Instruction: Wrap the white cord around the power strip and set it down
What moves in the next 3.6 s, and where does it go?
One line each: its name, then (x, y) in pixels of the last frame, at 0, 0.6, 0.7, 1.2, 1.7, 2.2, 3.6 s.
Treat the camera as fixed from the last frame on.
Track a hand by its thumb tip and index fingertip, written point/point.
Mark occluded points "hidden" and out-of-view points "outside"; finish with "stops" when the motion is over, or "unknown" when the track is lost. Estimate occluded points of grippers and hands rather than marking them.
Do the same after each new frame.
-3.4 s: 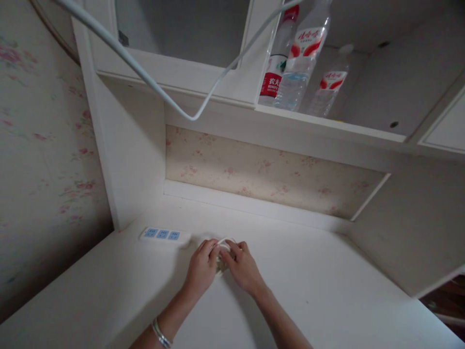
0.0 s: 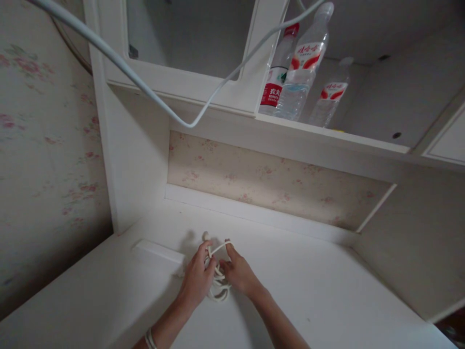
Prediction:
white power strip with blue sockets: (158, 251) (158, 251) (158, 251) (158, 251) (139, 266) (149, 259) (158, 233)
coiled white power cord: (217, 278) (222, 277) (225, 276) (232, 272) (246, 264) (220, 248) (205, 224)
left hand: (213, 255)/(212, 240) (216, 262)/(224, 258) (218, 264)/(226, 259) (226, 270)/(221, 257) (212, 250)/(208, 252) (201, 227)/(200, 230) (234, 284)/(241, 287)
right hand: (224, 261)/(220, 243) (220, 262)/(213, 243) (220, 261)/(211, 250) (239, 264)/(238, 269) (271, 262)/(271, 269) (232, 254)/(233, 262) (215, 304)/(209, 285)

